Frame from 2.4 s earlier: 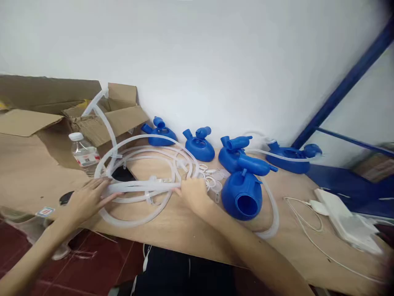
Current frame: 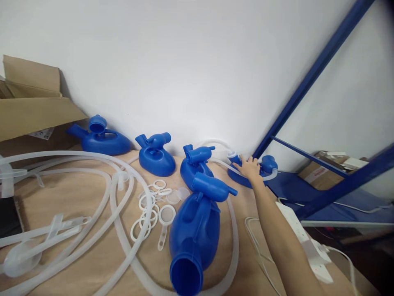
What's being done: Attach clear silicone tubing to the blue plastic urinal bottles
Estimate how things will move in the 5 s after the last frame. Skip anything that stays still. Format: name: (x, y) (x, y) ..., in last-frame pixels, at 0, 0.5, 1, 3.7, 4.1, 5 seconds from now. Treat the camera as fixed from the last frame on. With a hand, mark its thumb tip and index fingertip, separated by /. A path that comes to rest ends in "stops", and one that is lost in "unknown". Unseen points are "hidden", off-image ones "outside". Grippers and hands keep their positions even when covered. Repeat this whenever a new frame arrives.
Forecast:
blue plastic urinal bottle: (245, 175) (247, 189) (243, 189) (251, 197) stops
blue funnel cup with handle: (268, 164) (282, 183) (261, 229) stops
clear ribbed tube: (220, 148) (220, 148) (220, 148) (222, 162) (227, 159) (226, 149)
clear plastic lid with ring: hidden (297, 179) (304, 234) hidden hidden hidden
white plastic ring: (233, 155) (231, 160) (230, 161) (232, 171) (232, 175) (235, 179)
right hand: (235, 162)/(242, 156) (236, 169)/(239, 164) (235, 170)/(236, 166) (233, 181)/(232, 175) (235, 175)/(234, 176) (237, 176)/(237, 180)

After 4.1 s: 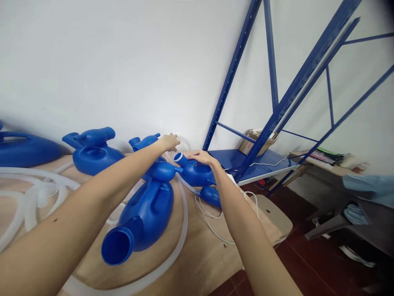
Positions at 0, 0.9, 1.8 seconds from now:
clear ribbed tube: (179, 146) (174, 136) (174, 136)
left hand: (178, 149)/(178, 144) (185, 160)/(182, 159) (186, 159)/(183, 158)

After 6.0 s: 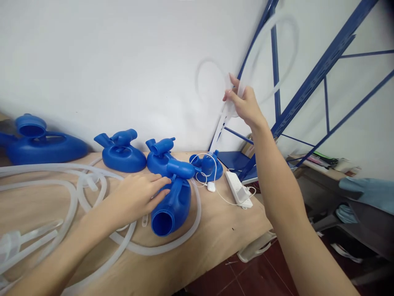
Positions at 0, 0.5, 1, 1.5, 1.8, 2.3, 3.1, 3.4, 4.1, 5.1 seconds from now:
blue funnel cup with handle: (211, 166) (220, 170) (213, 172) (169, 210) (164, 187) (157, 183) (144, 166) (162, 180) (196, 212) (186, 178)
clear ribbed tube: (243, 82) (229, 82) (280, 24) (258, 29) (241, 122) (233, 125) (236, 141) (243, 143) (270, 163) (264, 168)
clear plastic lid with ring: hidden hidden hidden (160, 238) (172, 225) (161, 219) (143, 195) (157, 211) (187, 245) (160, 205)
left hand: (167, 188)/(168, 186) (174, 190)/(175, 186) (181, 167)/(179, 150) (174, 183)/(154, 196) (140, 145)/(135, 166) (135, 136)/(130, 160) (149, 149)/(148, 139) (162, 197)/(166, 163) (201, 201)/(212, 193) (191, 184)/(189, 173)
right hand: (223, 88)/(224, 76) (213, 109)/(209, 101) outside outside (187, 140)/(176, 136) (168, 168)/(161, 157) (158, 155)/(157, 144) (189, 134)/(179, 133) (241, 130)/(219, 139) (248, 134)/(230, 141)

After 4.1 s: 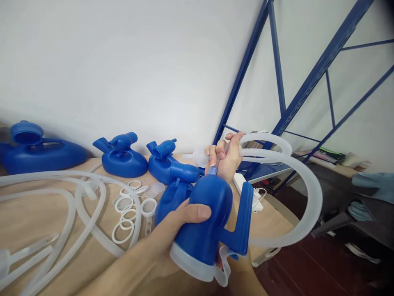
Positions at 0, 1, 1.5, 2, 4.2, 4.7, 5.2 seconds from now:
blue funnel cup with handle: (206, 222) (191, 182) (171, 171) (183, 160) (184, 162) (201, 164) (180, 178)
clear ribbed tube: (289, 162) (282, 167) (261, 164) (271, 168) (265, 167) (264, 163) (259, 162)
clear plastic lid with ring: (198, 265) (164, 215) (145, 206) (158, 195) (160, 167) (149, 185) hidden
left hand: (212, 209)/(222, 199) (199, 189)/(195, 176) (164, 183)/(168, 167) (173, 179)/(169, 181) (167, 165)/(161, 172) (149, 188)/(146, 191) (183, 192)/(180, 159)
right hand: (252, 126)/(226, 138) (259, 131)/(238, 139) (222, 131)/(210, 139) (246, 137)/(231, 139) (242, 132)/(226, 142) (251, 135)/(242, 142) (234, 128)/(219, 144)

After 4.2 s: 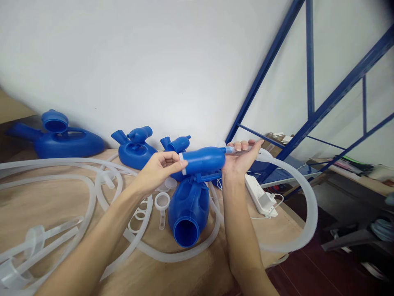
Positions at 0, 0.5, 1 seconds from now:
blue funnel cup with handle: (204, 160) (217, 163) (200, 176)
clear plastic lid with ring: (182, 164) (165, 179) hidden
left hand: (190, 162)/(182, 168) (166, 183)/(162, 185) (201, 190)/(199, 157)
right hand: (269, 133)/(249, 142) (277, 137)/(267, 144) (264, 129)/(246, 144)

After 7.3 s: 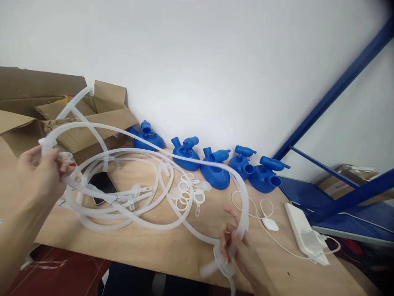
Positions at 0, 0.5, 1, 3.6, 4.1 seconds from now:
clear ribbed tube: (160, 150) (131, 182) (141, 186) (122, 189) (126, 191)
right hand: (232, 227)/(222, 207) (193, 199)/(203, 190) (176, 184)/(171, 183) (158, 182)/(172, 170) (168, 181)/(176, 170)

